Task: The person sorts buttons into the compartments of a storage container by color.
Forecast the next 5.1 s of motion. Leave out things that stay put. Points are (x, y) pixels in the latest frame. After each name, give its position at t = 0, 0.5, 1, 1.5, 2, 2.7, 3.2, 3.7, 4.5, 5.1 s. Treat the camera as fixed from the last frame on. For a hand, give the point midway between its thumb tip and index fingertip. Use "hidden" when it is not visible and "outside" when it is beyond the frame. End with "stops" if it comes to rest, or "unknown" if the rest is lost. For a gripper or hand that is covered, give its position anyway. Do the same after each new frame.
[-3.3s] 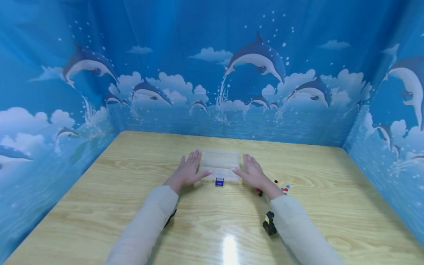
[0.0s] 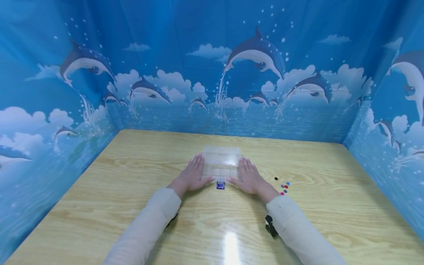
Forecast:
clear plastic compartment box: (221, 166) (222, 168) (223, 169) (224, 170) (224, 171) (225, 173) (227, 175) (227, 177) (228, 180) (229, 182)

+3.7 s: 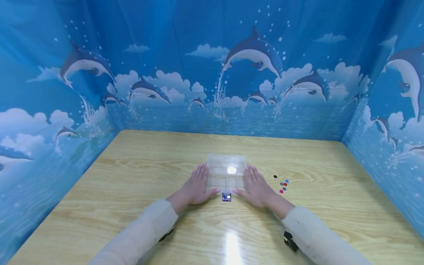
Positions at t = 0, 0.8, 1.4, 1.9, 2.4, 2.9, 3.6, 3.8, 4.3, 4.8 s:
clear plastic compartment box: (227, 175) (227, 178) (228, 181) (229, 183) stops

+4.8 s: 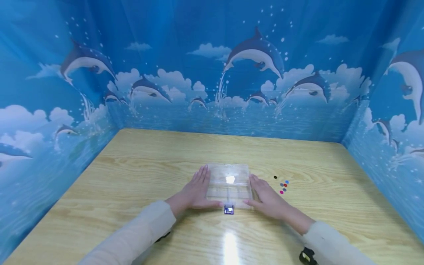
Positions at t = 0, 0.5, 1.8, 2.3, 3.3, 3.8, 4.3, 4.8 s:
right hand: (246, 187) (257, 182) (271, 186) (272, 189) (272, 192) (273, 192) (275, 190) (275, 187)

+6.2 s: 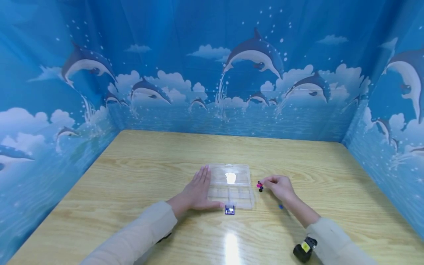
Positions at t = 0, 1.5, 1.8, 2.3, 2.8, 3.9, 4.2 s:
dark blue button: (259, 182) (238, 179) (233, 179) (224, 181) (218, 182) (213, 187) (213, 188)
right hand: (262, 184) (240, 180) (235, 179) (226, 180) (219, 181) (214, 186) (213, 187)

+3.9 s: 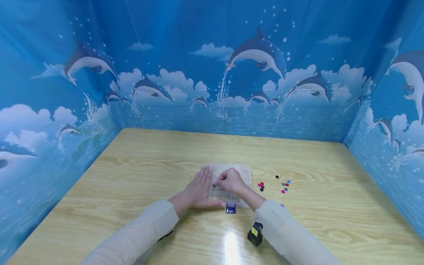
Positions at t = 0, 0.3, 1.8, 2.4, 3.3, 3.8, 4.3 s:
right hand: (216, 184) (215, 186) (226, 177) (234, 178) (251, 177) (256, 177) (259, 181)

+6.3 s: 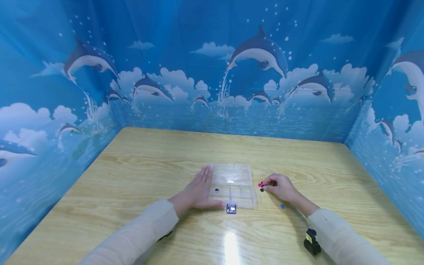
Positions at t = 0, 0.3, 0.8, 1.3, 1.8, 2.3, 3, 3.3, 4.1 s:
dark blue button: (263, 187) (263, 187) (263, 186) (264, 187) (263, 186) (263, 184) (260, 181) (257, 180) (246, 177)
right hand: (263, 187) (263, 187) (265, 187) (265, 186) (266, 185) (264, 185) (262, 183) (259, 181) (249, 178)

